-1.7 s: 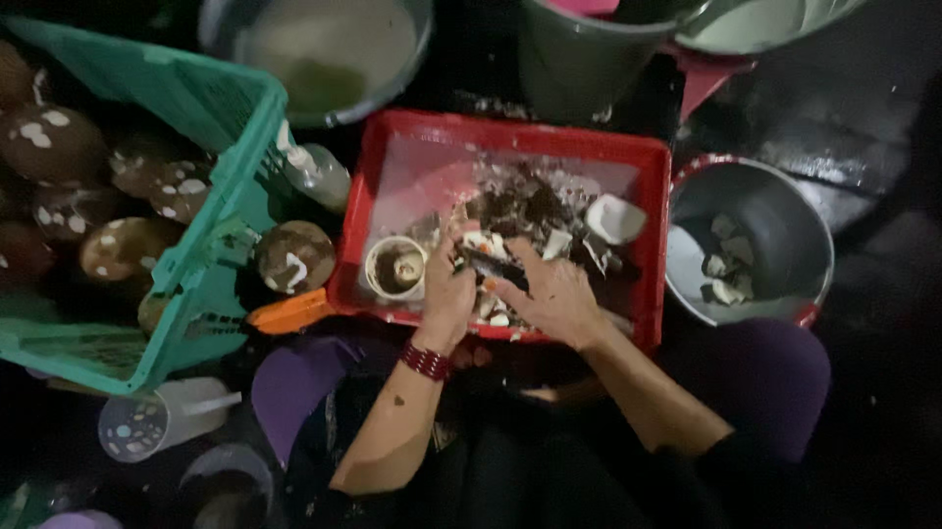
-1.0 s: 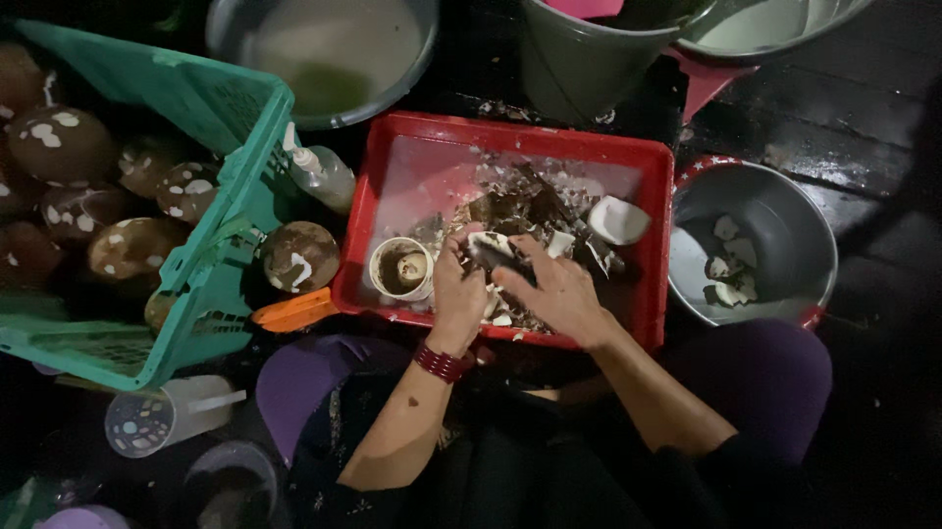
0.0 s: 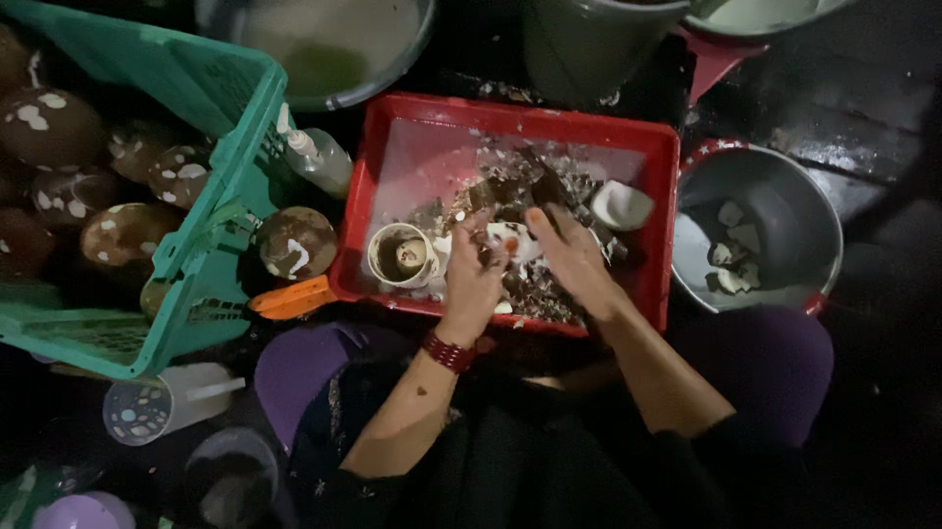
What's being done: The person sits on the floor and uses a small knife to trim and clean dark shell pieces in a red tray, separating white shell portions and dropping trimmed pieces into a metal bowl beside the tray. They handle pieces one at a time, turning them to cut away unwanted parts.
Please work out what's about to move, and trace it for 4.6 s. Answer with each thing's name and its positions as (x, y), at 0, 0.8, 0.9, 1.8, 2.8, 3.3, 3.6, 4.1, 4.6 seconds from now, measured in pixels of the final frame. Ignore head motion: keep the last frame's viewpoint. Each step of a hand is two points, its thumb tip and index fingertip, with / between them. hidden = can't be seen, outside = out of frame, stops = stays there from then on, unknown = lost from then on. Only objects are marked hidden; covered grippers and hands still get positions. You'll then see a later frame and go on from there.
dark-bladed knife: (551, 198) (519, 245) (519, 243) (533, 230) (509, 252) (555, 230) (595, 213) (662, 215) (598, 210)
broad white coconut piece with brown skin: (505, 241) (485, 246) (485, 245) (496, 249) (481, 236) (501, 234) (573, 225) hidden hidden
left hand: (502, 239)/(489, 208) (501, 257)/(493, 233) (500, 261)/(495, 231) (507, 251)/(488, 229) (485, 258)/(481, 221) (506, 252)/(498, 214) (484, 253)/(495, 216) (471, 247)/(479, 240) (516, 246)/(524, 236)
right hand: (528, 210)/(525, 212) (508, 252)/(522, 242) (510, 251)/(523, 245) (519, 231)/(519, 246) (495, 261)/(503, 219) (527, 245)/(526, 233) (585, 204)/(581, 192) (652, 238)/(652, 203) (594, 234)/(607, 202)

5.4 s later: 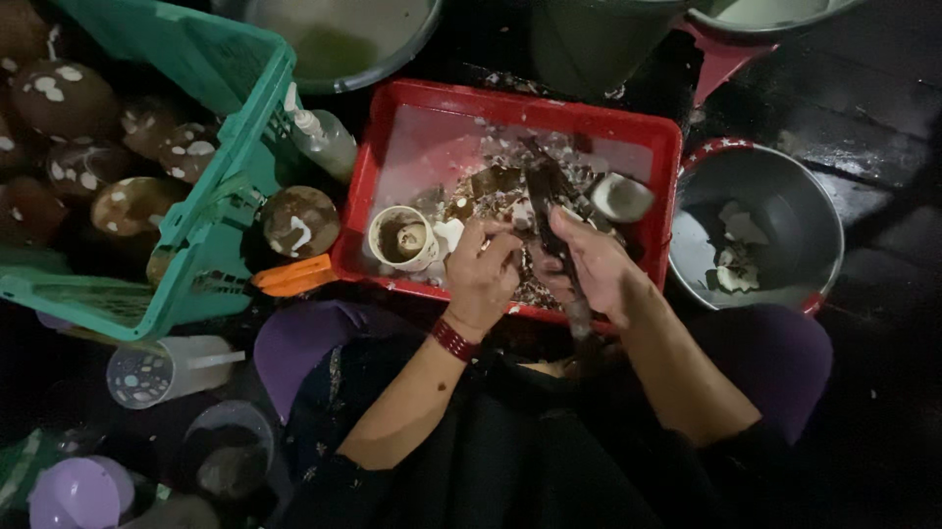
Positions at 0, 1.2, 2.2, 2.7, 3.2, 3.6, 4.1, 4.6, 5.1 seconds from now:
dark-bladed knife: (551, 220) (510, 249) (515, 241) (516, 236) (516, 245) (511, 245) (516, 241) (510, 242) (505, 243)
small coconut piece with brown skin: (500, 245) (477, 256) (479, 254) (490, 263) (475, 249) (474, 249) (484, 258) (499, 247) (478, 246)
left hand: (510, 255)/(516, 240) (500, 263)/(507, 227) (497, 265)/(503, 225) (506, 267)/(518, 254) (495, 265)/(491, 225) (487, 260)/(496, 224) (500, 266)/(506, 252) (486, 234)/(486, 224) (504, 250)/(498, 225)
right hand: (555, 215)/(533, 238) (498, 256)/(522, 204) (506, 245)/(522, 211) (505, 244)/(525, 236) (504, 256)/(516, 214) (500, 254)/(513, 230) (504, 247)/(524, 244) (517, 227)/(521, 260) (496, 253)/(508, 208)

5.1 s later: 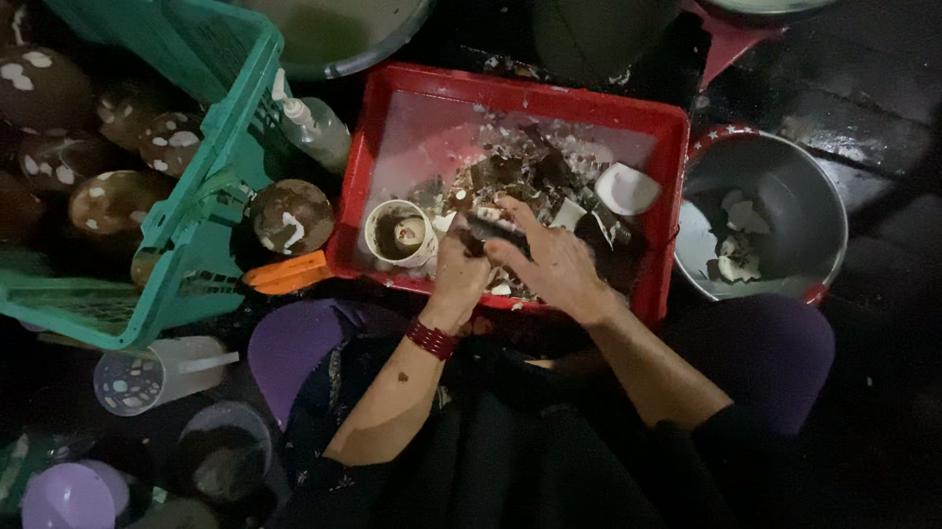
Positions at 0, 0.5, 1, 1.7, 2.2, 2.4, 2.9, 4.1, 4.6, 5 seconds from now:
dark-bladed knife: (505, 235) (507, 233) (555, 208) (723, 190) (599, 196) (521, 227) (531, 219) (536, 221) (516, 220) (507, 231)
small coconut piece with brown skin: (477, 238) (479, 243) (507, 234) hidden hidden hidden hidden hidden hidden hidden
angular coconut piece with brown skin: (568, 215) (568, 215) (566, 216) (563, 217) (500, 245) (498, 254) (513, 256) (517, 259) (502, 259) (483, 253)
left hand: (504, 242)/(497, 216) (499, 259)/(484, 228) (509, 259)/(505, 232) (545, 215)/(549, 193) (512, 219)/(516, 223) (505, 247)/(517, 240) (514, 272)/(515, 232) (515, 275)/(524, 243) (508, 272)/(507, 255) (498, 258)/(504, 250)
right hand: (495, 246)/(508, 198) (495, 235)/(509, 215) (527, 228)/(550, 191) (698, 206)/(719, 178) (605, 229)/(605, 156) (515, 245)/(543, 180) (509, 215)/(534, 187) (508, 206)/(536, 178) (502, 232)/(527, 199) (500, 243)/(522, 190)

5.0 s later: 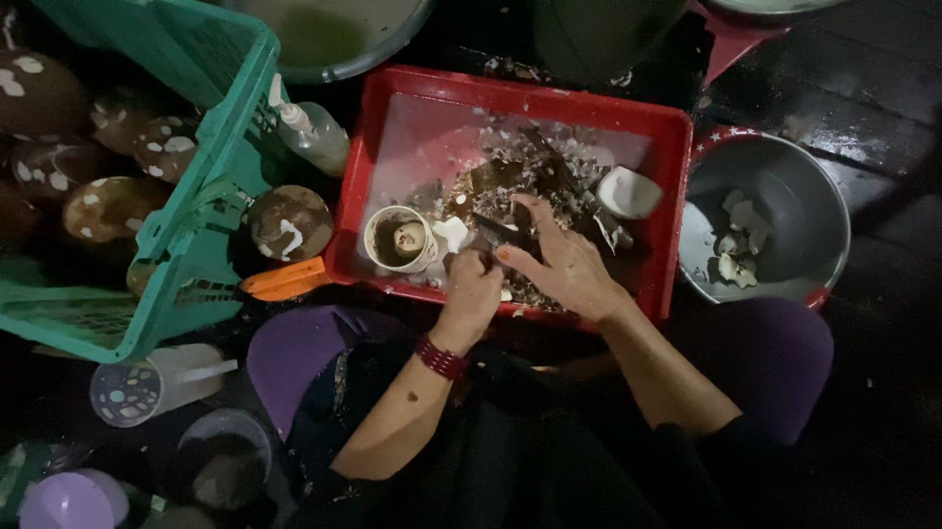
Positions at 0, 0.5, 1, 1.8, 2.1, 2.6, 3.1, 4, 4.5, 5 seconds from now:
dark-bladed knife: (508, 235) (508, 233) (512, 233) (512, 221) (527, 213) (518, 221) (512, 232) (513, 248) (515, 266) (508, 263)
angular coconut piece with brown skin: (484, 257) (492, 261) (495, 260) (494, 247) (514, 260) (508, 262) (488, 253) (490, 234) stops
left hand: (499, 261)/(505, 253) (508, 260)/(502, 270) (503, 262)/(499, 263) (503, 256)/(504, 250) (512, 279)/(514, 237) (511, 272)/(513, 238) (504, 253)/(508, 244) (484, 253)/(493, 225) (484, 239)/(495, 227) (475, 249)/(491, 228)
right hand: (502, 248)/(524, 193) (498, 247)/(527, 205) (504, 245)/(528, 207) (511, 234)/(521, 207) (518, 218)/(523, 204) (509, 229)/(524, 205) (502, 242)/(526, 197) (511, 264)/(515, 196) (503, 277)/(508, 200) (498, 276)/(519, 210)

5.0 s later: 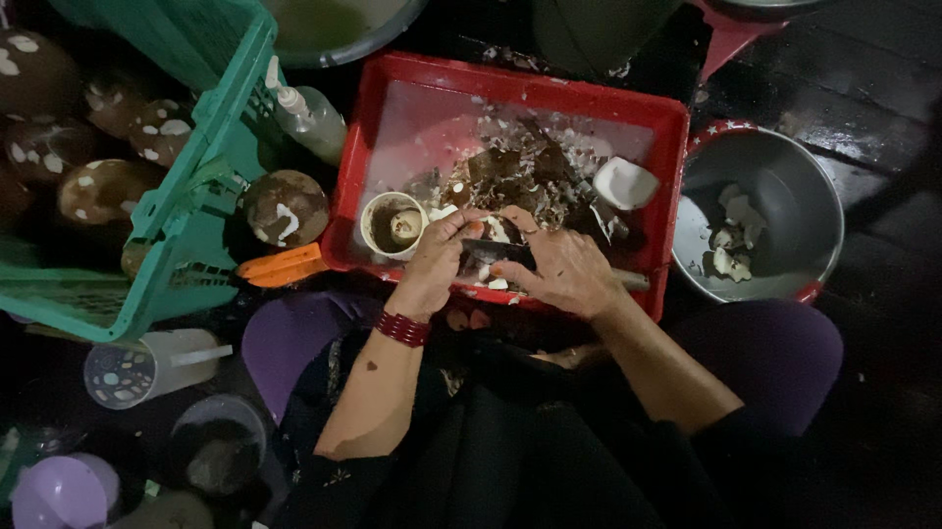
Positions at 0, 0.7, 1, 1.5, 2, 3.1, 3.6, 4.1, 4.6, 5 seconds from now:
dark-bladed knife: (503, 253) (505, 236) (512, 231) (530, 208) (490, 243) (499, 234) (538, 208) (500, 244) (499, 238) (502, 235)
angular coconut piece with brown skin: (490, 231) (472, 240) (479, 244) (476, 230) (468, 232) (470, 233) (487, 224) (478, 225) (474, 245) (480, 250)
left hand: (471, 239)/(488, 219) (489, 246)/(496, 247) (502, 249)/(507, 244) (464, 208)/(478, 210) (461, 223)/(470, 211) (474, 234)/(479, 230) (475, 213)/(475, 198) (485, 223)/(486, 197) (490, 259)/(504, 243) (492, 257)/(491, 254)
right hand: (494, 266)/(516, 201) (494, 251)/(522, 230) (495, 241)/(522, 244) (543, 207)/(508, 210) (485, 255)/(505, 214) (489, 245)/(517, 233) (554, 202)/(522, 221) (494, 263)/(510, 185) (492, 254)/(524, 171) (489, 246)/(516, 180)

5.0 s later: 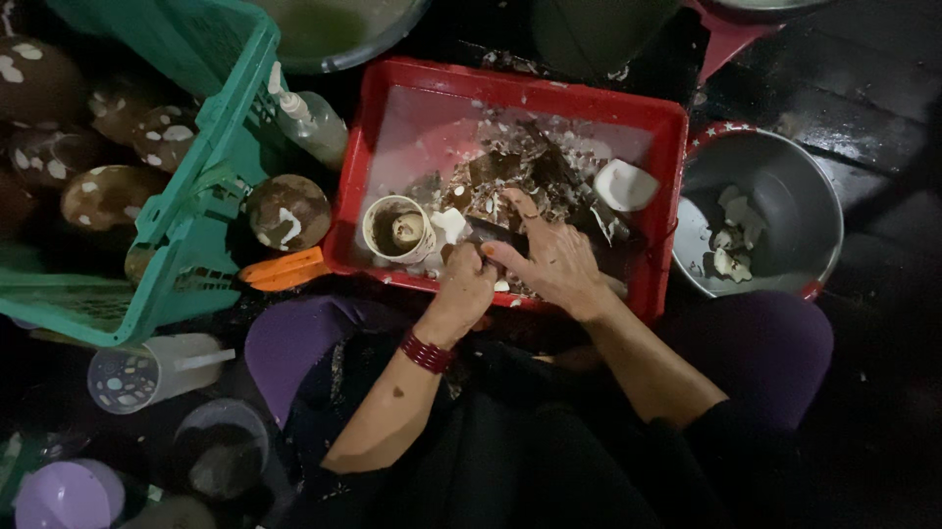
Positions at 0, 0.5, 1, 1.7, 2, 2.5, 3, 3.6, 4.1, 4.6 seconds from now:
dark-bladed knife: (503, 238) (513, 224) (510, 227) (516, 244) (504, 250) (501, 247) (497, 243) (523, 223) (502, 235) (511, 235)
angular coconut piece with brown skin: (481, 253) (497, 253) (493, 255) (480, 230) (475, 231) (474, 232) (469, 234) (478, 233) (470, 232) (477, 225)
left hand: (493, 260)/(492, 257) (505, 258)/(503, 266) (507, 255)/(504, 255) (480, 239)/(495, 216) (464, 212)/(465, 204) (459, 224)/(465, 207) (469, 235)/(480, 229) (459, 223)/(469, 220) (464, 219)/(474, 215) (474, 220)/(470, 216)
right hand: (491, 249)/(517, 183) (502, 230)/(525, 201) (496, 234)/(523, 194) (506, 259)/(511, 187) (493, 263)/(507, 208) (491, 259)/(511, 219) (490, 253)/(517, 232) (511, 228)/(506, 202) (494, 246)/(520, 233) (501, 231)/(520, 234)

